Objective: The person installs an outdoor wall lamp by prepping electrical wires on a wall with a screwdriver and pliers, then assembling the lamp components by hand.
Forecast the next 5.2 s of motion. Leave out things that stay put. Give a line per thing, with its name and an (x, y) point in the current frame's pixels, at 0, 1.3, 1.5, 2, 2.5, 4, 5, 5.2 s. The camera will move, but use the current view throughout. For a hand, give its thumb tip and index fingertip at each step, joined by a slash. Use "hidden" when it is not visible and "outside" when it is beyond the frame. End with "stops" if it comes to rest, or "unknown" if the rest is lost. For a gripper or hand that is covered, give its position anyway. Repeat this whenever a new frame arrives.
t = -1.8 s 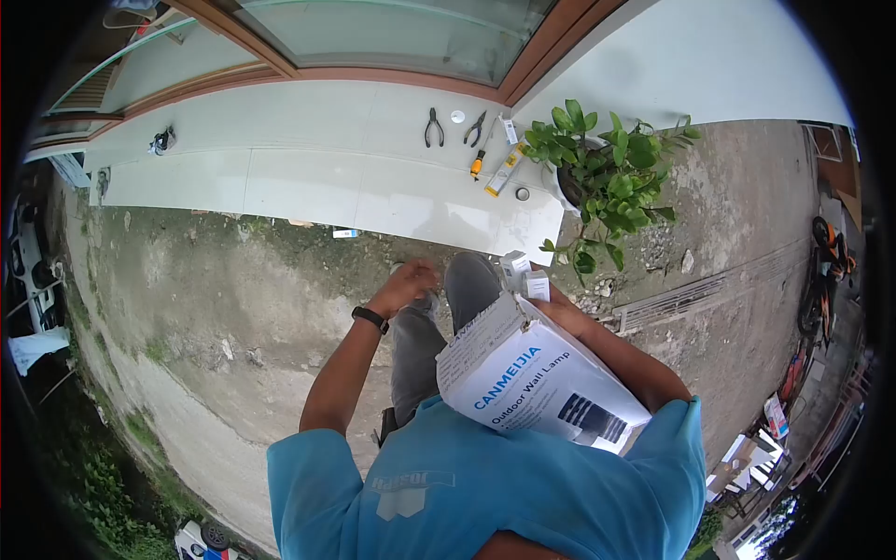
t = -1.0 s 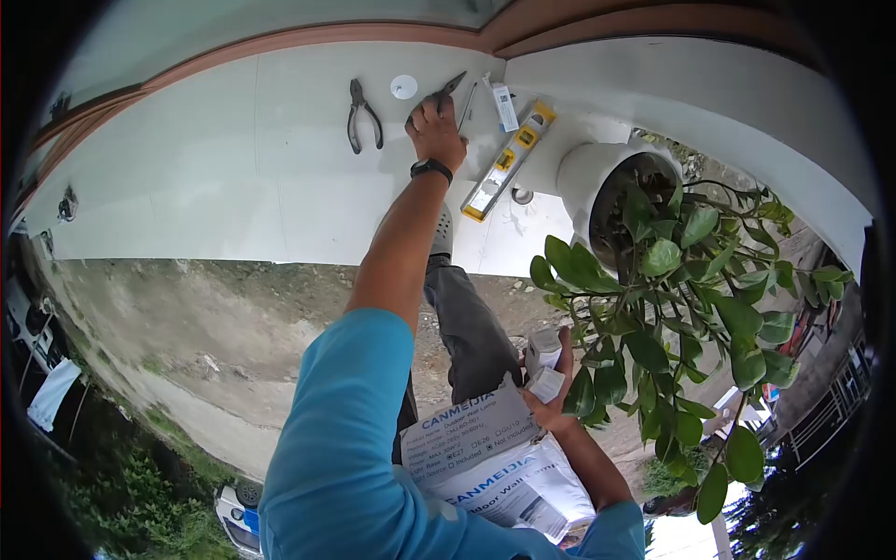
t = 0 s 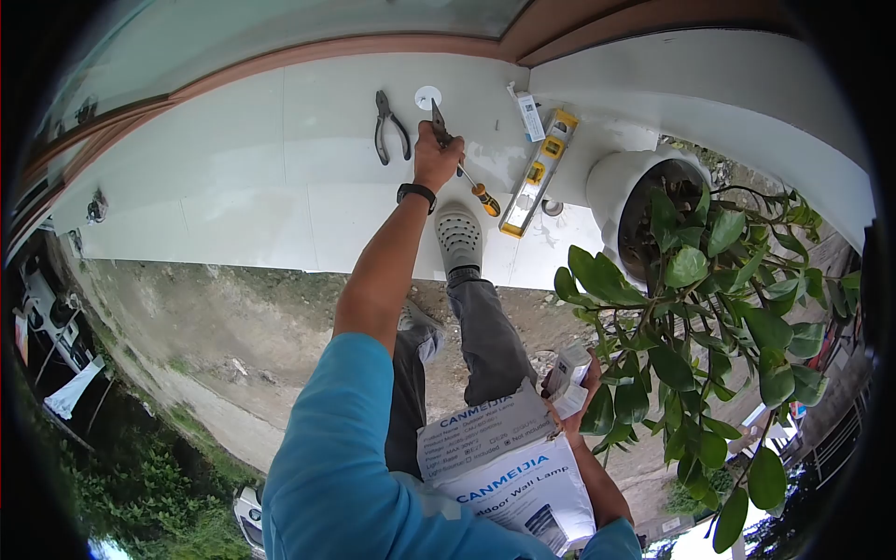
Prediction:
needle-nose pliers: (440, 127) (373, 176) (372, 195) (426, 235) (500, 273) (228, 511) hidden hidden
dark-handled cutting pliers: (388, 125) (409, 188) (405, 205) (424, 242) (496, 277) hidden hidden hidden
yellow and black screwdriver: (479, 192) (435, 192) (434, 200) (449, 201) (501, 224) (252, 403) (200, 433) (161, 417)
yellow spirit level: (539, 172) (539, 172) (539, 172) (539, 172) (539, 172) (241, 412) (178, 420) (145, 404)
white wall lamp box: (507, 483) (489, 480) (491, 480) (498, 476) (499, 491) outside (100, 413) (88, 405)
small white bulb boxes: (567, 381) (556, 393) (557, 394) (559, 390) (560, 406) (175, 521) (87, 398) (77, 392)
left hand: (463, 137)/(444, 137) (401, 169)/(395, 166) (397, 186)/(389, 183) (439, 237)/(437, 228) (500, 279)/(499, 266) (262, 461)/(268, 453) (179, 439)/(185, 440) (147, 422)/(153, 420)
right hand: (543, 394)/(578, 359) (524, 416)/(579, 364) (524, 419)/(577, 365) (533, 410)/(577, 359) (535, 428)/(566, 391) (192, 533)/(161, 504) (90, 405)/(87, 393) (80, 400)/(77, 389)

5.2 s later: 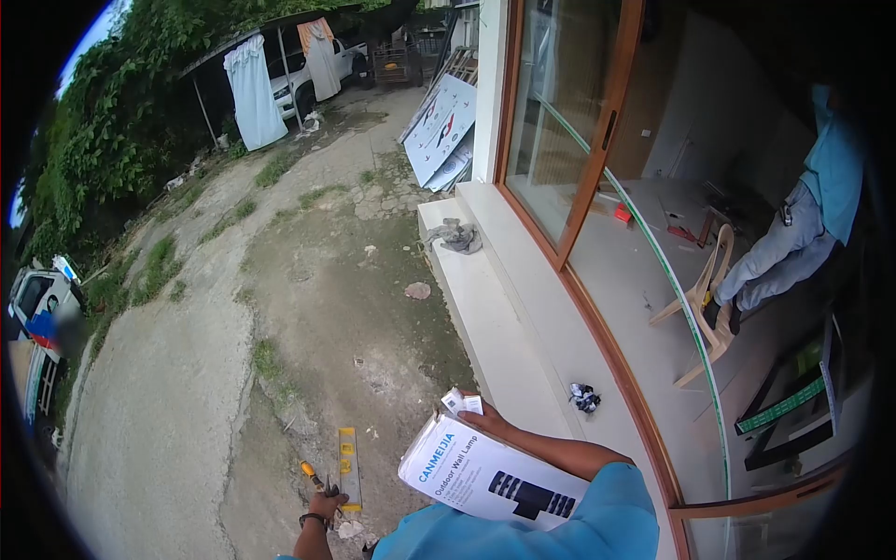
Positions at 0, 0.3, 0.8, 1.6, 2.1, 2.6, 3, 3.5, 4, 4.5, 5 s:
needle-nose pliers: hidden hidden hidden hidden (413, 170) (449, 181) (471, 201) (474, 190) stops
dark-handled cutting pliers: hidden hidden hidden hidden hidden (447, 185) (469, 204) (474, 190) stops
yellow and black screwdriver: (314, 477) (305, 373) (305, 293) (371, 167) (416, 147) (457, 158) (482, 180) (485, 172) stops
yellow spirit level: (349, 468) (336, 370) (332, 300) (389, 176) (423, 160) (459, 172) (481, 193) (485, 182) (477, 171) stops
white wall lamp box: (490, 479) (441, 328) (395, 203) (404, 143) (408, 122) (424, 126) (436, 145) (441, 140) (444, 117) (457, 113) (492, 148)
small white bulb boxes: (463, 403) (424, 308) (405, 217) (421, 161) (436, 144) (440, 154) (448, 167) (450, 166) (454, 156) (477, 162) (479, 219)
left hand: (344, 495)/(337, 495) (330, 393)/(326, 396) (319, 320)/(313, 326) (373, 185)/(371, 188) (410, 163)/(409, 165) (446, 173)/(446, 174) (469, 192)/(469, 192) (475, 182)/(480, 183) (432, 135)/(435, 146) (446, 141)/(451, 147) (487, 170)/(490, 176)
right hand: (456, 413)/(454, 391) (419, 315)/(421, 301) (400, 222)/(404, 221) (418, 163)/(423, 166) (430, 147)/(441, 149) (433, 158)/(448, 161) (442, 164)/(453, 178) (444, 163)/(456, 175) (448, 158)/(461, 163) (475, 162)/(485, 171) (485, 219)/(489, 229)

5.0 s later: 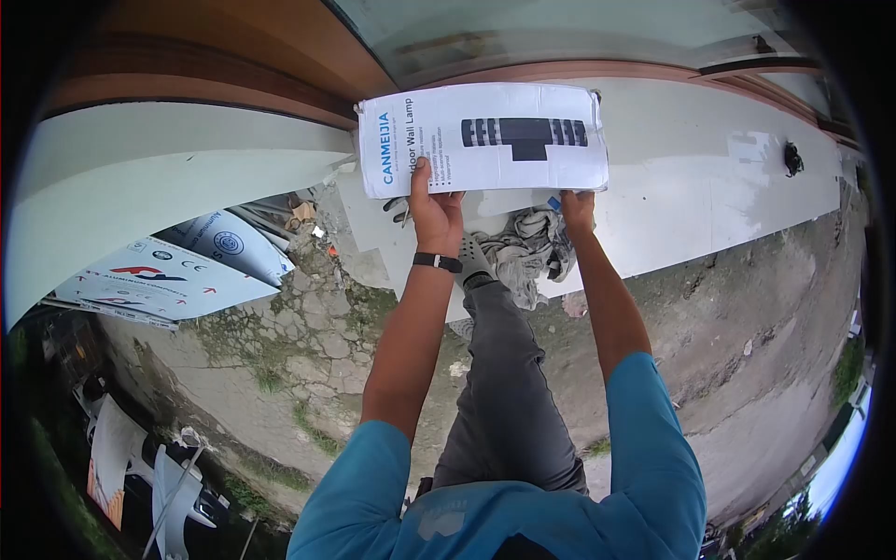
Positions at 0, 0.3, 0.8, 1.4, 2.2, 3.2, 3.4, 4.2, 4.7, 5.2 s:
white wall lamp box: (483, 139) (476, 109) (489, 118) stops
small white bulb boxes: (559, 202) (541, 169) (537, 168) hidden hidden hidden hidden hidden hidden hidden
left hand: (422, 162)/(428, 147) (474, 128)/(466, 127) (426, 218)/(408, 199) unknown
right hand: (558, 181)/(577, 175) (529, 162)/(562, 168) (534, 188)/(572, 184) unknown

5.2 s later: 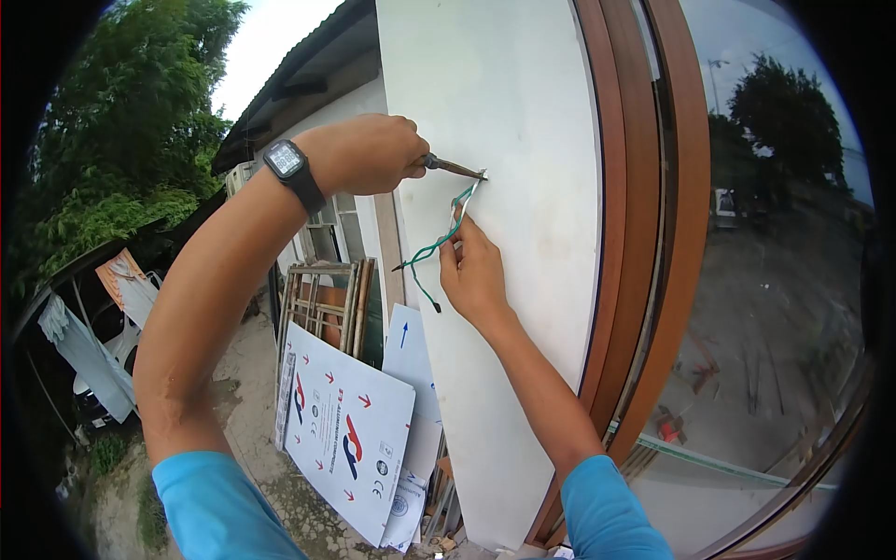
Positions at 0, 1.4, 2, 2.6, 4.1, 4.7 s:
needle-nose pliers: (434, 162) (469, 189) (458, 160) (453, 162) (425, 199) (471, 180)
left hand: (412, 168)/(397, 163) (439, 210)/(437, 200) (416, 153)/(420, 147) (405, 164)/(407, 157) (425, 218)/(391, 230) (438, 172)/(409, 180)
right hand: (445, 242)/(454, 211) (438, 241)/(466, 190) (409, 225)/(459, 184) (408, 221)/(450, 186) (521, 189)/(523, 183) (520, 170)/(523, 164)

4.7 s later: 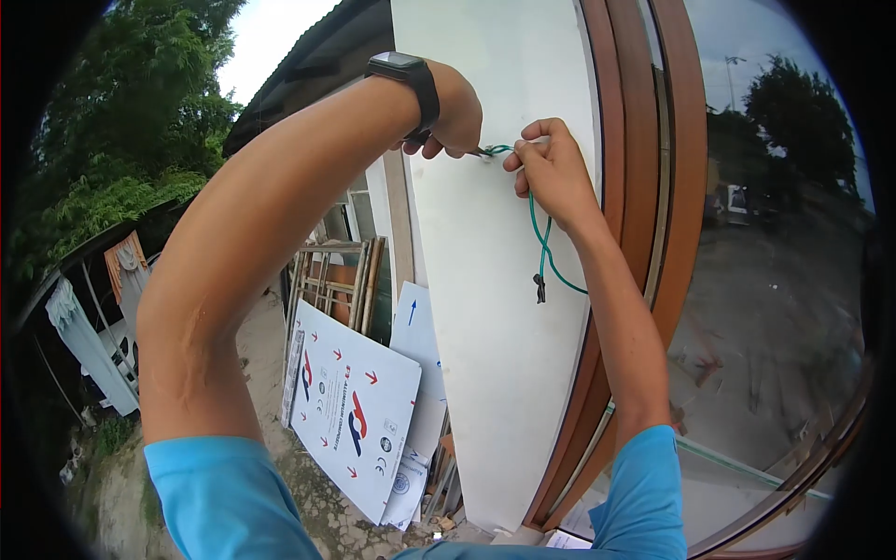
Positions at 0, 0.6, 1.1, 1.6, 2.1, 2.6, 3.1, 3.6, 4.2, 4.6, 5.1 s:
needle-nose pliers: (477, 151) (488, 130) (474, 137) (481, 132) (502, 149) (446, 185) (474, 188) (439, 170) (453, 182) (463, 182) (433, 159)
left hand: (448, 144)/(421, 151) (492, 128)/(470, 124) (485, 136)/(447, 134) (487, 127)/(459, 126) (490, 145)/(453, 148) (447, 189)/(445, 214) (481, 196)/(489, 217) (444, 177)/(433, 198) (454, 193)/(443, 213) (466, 192)/(456, 207) (416, 166)/(413, 166)
right hand: (523, 144)/(526, 140) (527, 158)/(528, 156) (528, 159)/(528, 155) (478, 219)/(451, 219) (473, 211)/(444, 209) (508, 193)/(521, 179) (494, 183)/(503, 175) (494, 184)/(505, 178) (493, 182)/(498, 177) (484, 176)/(493, 170) (469, 180)/(480, 174)

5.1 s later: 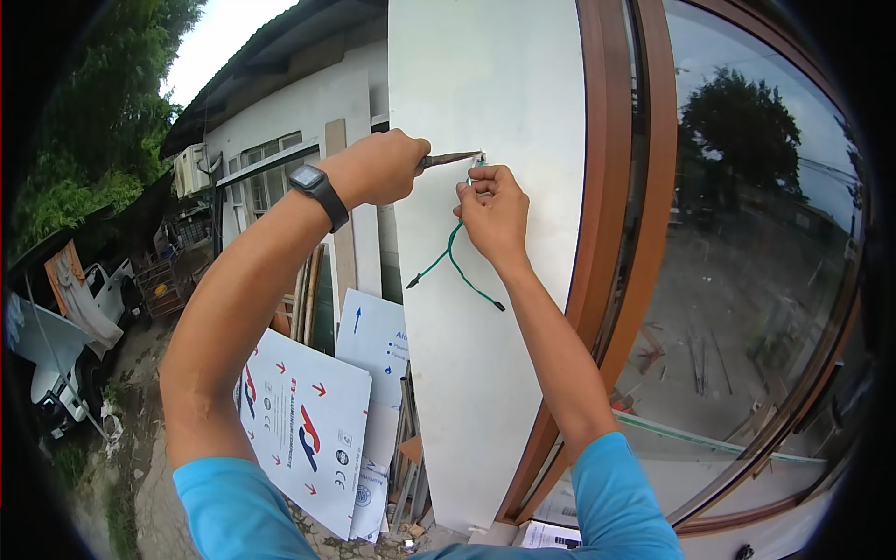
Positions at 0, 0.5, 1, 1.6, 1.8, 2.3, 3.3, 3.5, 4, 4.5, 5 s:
needle-nose pliers: (431, 161) (443, 151) (437, 147) (436, 151) (446, 151) (449, 142) (450, 139) (450, 146) (461, 158) (449, 148) (451, 156)
left hand: (414, 167)/(408, 167) (413, 152)/(418, 150) (424, 149)/(420, 140) (412, 152)/(417, 143) (415, 145)/(426, 140) (416, 128)/(428, 126) (415, 128)/(430, 122) (411, 140)/(428, 132) (420, 161)/(433, 151) (408, 137)/(428, 136) (423, 167)/(419, 158)

